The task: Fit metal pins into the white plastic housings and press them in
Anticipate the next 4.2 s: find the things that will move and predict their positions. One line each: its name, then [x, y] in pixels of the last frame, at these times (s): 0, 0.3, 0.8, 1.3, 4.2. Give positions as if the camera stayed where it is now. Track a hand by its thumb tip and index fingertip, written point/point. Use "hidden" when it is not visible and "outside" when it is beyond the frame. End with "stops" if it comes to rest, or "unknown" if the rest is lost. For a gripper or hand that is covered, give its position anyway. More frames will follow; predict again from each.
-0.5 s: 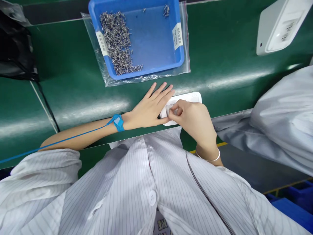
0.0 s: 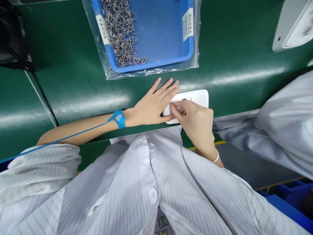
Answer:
white plastic housing: [186, 106] [187, 105] [186, 106] [185, 106] [179, 109]
left hand: [174, 116]/[182, 89] [176, 117]/[184, 89] [177, 117]/[185, 90] [179, 118]/[186, 89] [172, 111]/[182, 95]

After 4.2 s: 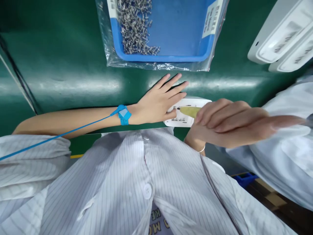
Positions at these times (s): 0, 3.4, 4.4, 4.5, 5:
white plastic housing: [279, 31] [279, 31] [177, 94] [175, 96] [183, 99]
left hand: [174, 110]/[186, 96] [172, 83]/[204, 84] [175, 106]/[181, 79] [174, 107]/[181, 80] [175, 119]/[187, 87]

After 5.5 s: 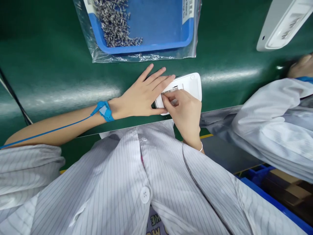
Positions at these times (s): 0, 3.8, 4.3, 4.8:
white plastic housing: [179, 93] [165, 96] [169, 94] [183, 105]
left hand: [170, 111]/[178, 79] [165, 98]/[172, 81] [167, 101]/[176, 80] [184, 115]/[201, 71]
right hand: [165, 95]/[166, 97] [242, 79]/[164, 74] unknown

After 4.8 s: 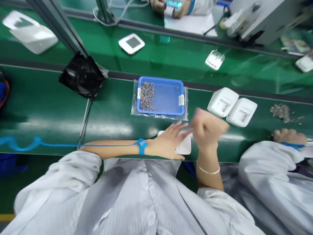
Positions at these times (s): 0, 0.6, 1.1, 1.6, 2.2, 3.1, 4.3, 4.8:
white plastic housing: [176, 142] [144, 60] [156, 34] stops
white plastic housing: [223, 102] [223, 102] [223, 102] [223, 102] [204, 103] [179, 142] [181, 146] [181, 146]
left hand: [182, 157]/[190, 130] [149, 65]/[125, 48] [176, 86]/[172, 73] [181, 120]/[176, 118] [171, 132]/[173, 129] [172, 152]/[177, 132] [167, 149]/[180, 134] [169, 145]/[180, 134]

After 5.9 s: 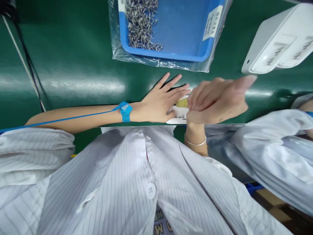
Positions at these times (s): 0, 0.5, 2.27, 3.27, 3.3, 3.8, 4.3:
yellow-handled pressing tool: [183, 103] [189, 111] hidden hidden hidden hidden hidden
right hand: [242, 90]/[191, 113] [254, 135]/[202, 136] outside outside outside [188, 24]/[186, 27] [205, 41]/[203, 41]

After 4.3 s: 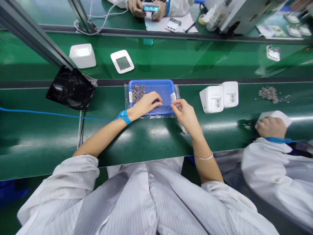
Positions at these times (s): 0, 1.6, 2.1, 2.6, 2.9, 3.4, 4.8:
white plastic housing: [212, 99] [212, 99] [212, 99] [212, 99] [212, 99] [180, 132] [178, 141]
left hand: [160, 103]/[161, 102] [144, 181]/[148, 179] [142, 162]/[142, 161] [152, 136]/[154, 133] [158, 105]/[160, 91] [168, 149]/[172, 125] [169, 143]/[169, 130]

